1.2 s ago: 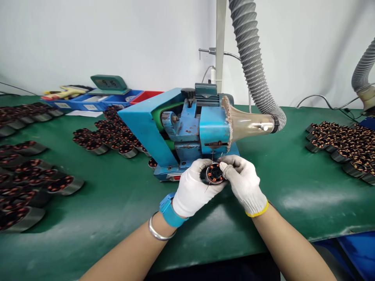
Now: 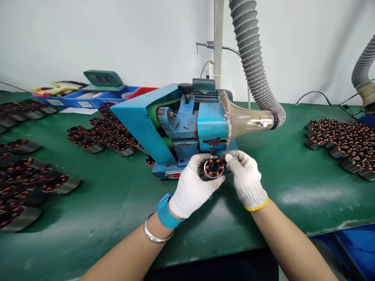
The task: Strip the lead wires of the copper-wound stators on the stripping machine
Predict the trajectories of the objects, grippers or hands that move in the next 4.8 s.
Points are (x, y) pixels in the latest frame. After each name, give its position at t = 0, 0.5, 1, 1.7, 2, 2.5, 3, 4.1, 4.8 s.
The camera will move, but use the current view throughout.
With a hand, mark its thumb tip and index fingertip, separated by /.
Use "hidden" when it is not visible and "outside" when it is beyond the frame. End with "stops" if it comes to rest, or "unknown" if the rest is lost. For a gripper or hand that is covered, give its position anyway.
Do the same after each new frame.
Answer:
copper-wound stator: (213, 168) (210, 163) (208, 153) (207, 153) (197, 174) (136, 184) (41, 200) stops
copper-wound stator: hidden hidden hidden hidden hidden hidden (150, 159) (213, 151) (212, 166)
left hand: (223, 176)/(211, 159) (221, 170)/(211, 153) (223, 161)/(209, 146) (222, 163)/(207, 149) (209, 183)/(194, 168) (113, 195)/(65, 185) (160, 163)/(149, 154) (222, 156)/(214, 146) (222, 175)/(210, 155)
right hand: (226, 154)/(225, 158) (214, 159)/(214, 154) (215, 157)/(212, 146) (217, 160)/(214, 147) (205, 185)/(202, 167) (188, 212)/(179, 191) (194, 202)/(187, 186) (217, 151)/(212, 150) unknown

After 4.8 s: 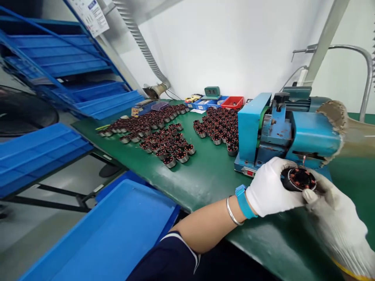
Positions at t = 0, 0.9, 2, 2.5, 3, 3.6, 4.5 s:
copper-wound stator: (299, 180) (292, 186) (302, 166) (304, 167) (297, 177) (297, 186) (292, 185)
left hand: (313, 196)/(299, 168) (298, 195)/(294, 173) (313, 177)/(299, 159) (317, 182)/(304, 157) (317, 192)/(300, 164) (308, 194)/(298, 175) (297, 191)/(295, 177)

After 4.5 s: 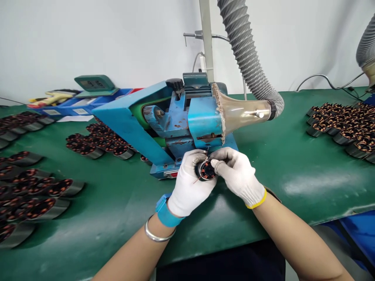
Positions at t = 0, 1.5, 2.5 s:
copper-wound stator: (206, 169) (207, 149) (211, 149)
left hand: (214, 171)/(207, 160) (219, 154)/(208, 144) (223, 154)/(211, 143)
right hand: (212, 161)/(212, 158) (215, 147)/(207, 142) (219, 147)/(212, 140)

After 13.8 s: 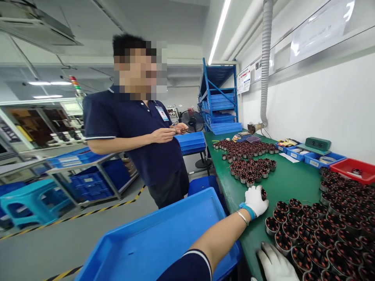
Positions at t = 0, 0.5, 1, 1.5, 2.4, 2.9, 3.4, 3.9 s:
copper-wound stator: (262, 194) (255, 263) outside hidden hidden hidden hidden hidden
left hand: (269, 202)/(262, 187) (256, 279)/(253, 229) outside unknown

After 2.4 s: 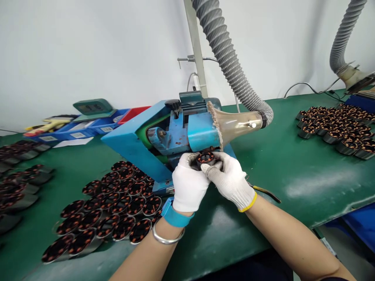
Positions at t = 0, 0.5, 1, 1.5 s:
copper-wound stator: (206, 159) (201, 183) (202, 185) (203, 177)
left hand: (214, 164)/(203, 155) (212, 187)/(194, 173) (213, 186)/(202, 173) (216, 181)/(201, 165)
right hand: (202, 165)/(205, 157) (203, 198)/(204, 173) (234, 154)/(228, 167) (212, 173)/(215, 165)

